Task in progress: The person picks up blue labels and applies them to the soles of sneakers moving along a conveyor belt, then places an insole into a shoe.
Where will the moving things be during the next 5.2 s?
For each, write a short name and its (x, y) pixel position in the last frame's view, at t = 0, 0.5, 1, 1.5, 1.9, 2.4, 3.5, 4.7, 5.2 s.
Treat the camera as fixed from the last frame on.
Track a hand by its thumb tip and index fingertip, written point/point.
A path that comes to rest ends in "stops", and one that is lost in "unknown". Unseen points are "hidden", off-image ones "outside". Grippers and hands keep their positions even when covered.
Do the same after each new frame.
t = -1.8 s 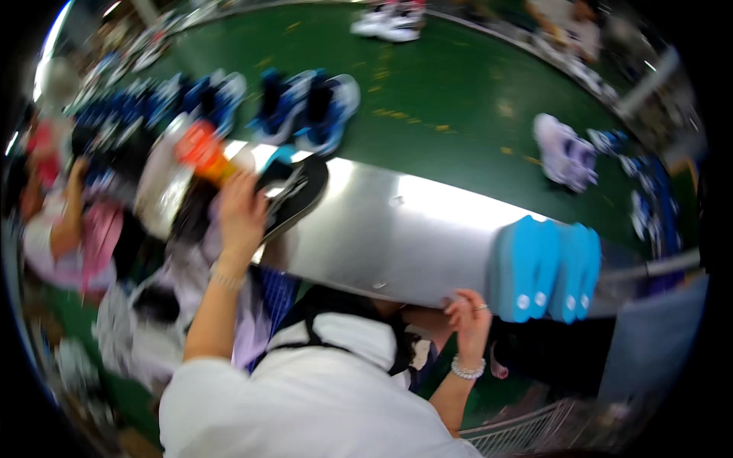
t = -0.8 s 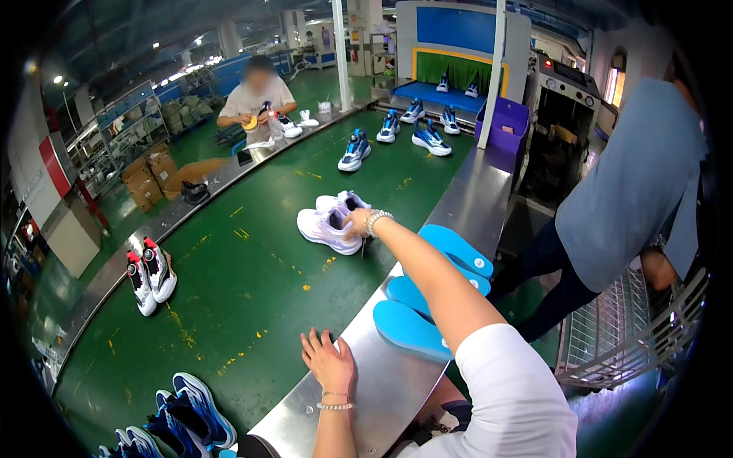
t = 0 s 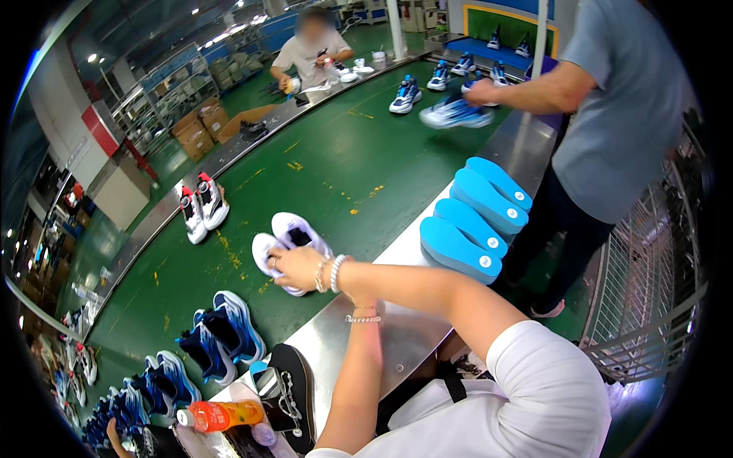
blue and white sneaker: (456, 113) (410, 142) (376, 170) (348, 208) (355, 210) (363, 220) (351, 228) (321, 233) (322, 237)
blue insole: (460, 247) (460, 247) (460, 247) (460, 247) (464, 233) (419, 202) hidden hidden hidden
left hand: (358, 267)/(344, 260) (374, 249)/(360, 236) (382, 246)/(359, 229) (379, 238)/(351, 219) (364, 216)/(357, 217) (354, 196)/(344, 198) (333, 216)/(339, 214) (338, 219)/(335, 214) (331, 238)/(329, 238)
right hand: (279, 279)/(278, 266) (408, 171)/(406, 151) (387, 175)/(387, 171) (465, 247)/(460, 220) (470, 250)/(465, 219) (421, 212)/(418, 206) (335, 233)/(333, 228) (420, 280)/(414, 278) (427, 287)/(421, 285)

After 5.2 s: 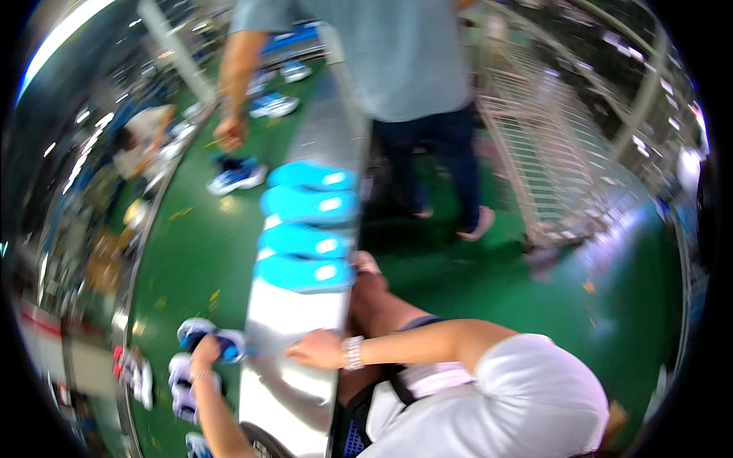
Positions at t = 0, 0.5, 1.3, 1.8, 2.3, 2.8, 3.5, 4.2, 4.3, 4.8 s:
blue and white sneaker: (213, 340) (224, 345) (218, 338) (201, 348) stops
blue and white sneaker: (237, 176) (237, 176) (212, 303) (221, 307) (211, 308) (227, 302) (226, 294) (210, 302) (222, 308) (221, 322)
blue insole: (302, 243) (302, 243) (302, 243) (298, 233) (269, 227) (214, 283) hidden hidden hidden hidden
left hand: (219, 337)/(219, 337) (238, 348)/(237, 349) (228, 349)/(228, 350) (227, 296)/(228, 308) (213, 290)/(198, 294) (198, 298)/(200, 302) (199, 307)/(206, 316) (197, 304)/(195, 309) (210, 303)/(207, 304) (221, 316)/(221, 318)
right hand: (297, 358)/(293, 356) (232, 237)/(221, 231) (233, 306)/(220, 300) (312, 242)/(290, 213) (285, 238)/(276, 216) (214, 292)/(217, 290) (213, 312)/(215, 309) (230, 317)/(224, 314) (252, 317)/(245, 314) (395, 196)/(388, 200)

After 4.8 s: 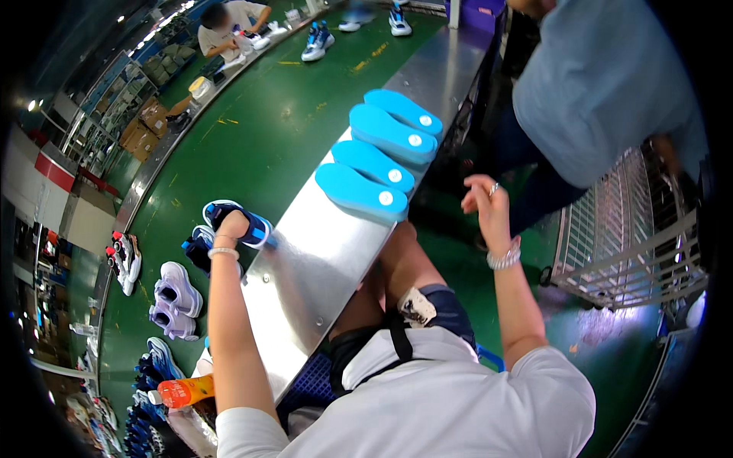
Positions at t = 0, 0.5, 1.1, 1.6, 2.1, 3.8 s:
blue and white sneaker: (239, 224) (239, 194) (239, 194) (239, 194) (239, 194) hidden
bunch of blue insoles: (393, 132) (393, 132) (380, 162) (383, 133) (390, 125) (413, 125)
left hand: (242, 219)/(241, 221) (277, 216)/(277, 219) (404, 176)/(398, 186) (396, 156)/(391, 184) (410, 159)/(390, 173) (421, 148)/(437, 156)
right hand: (473, 180)/(464, 181) (409, 136)/(417, 135) (415, 159)/(421, 158) (423, 153)/(430, 155) (427, 149)/(434, 143) (420, 132)/(421, 150)

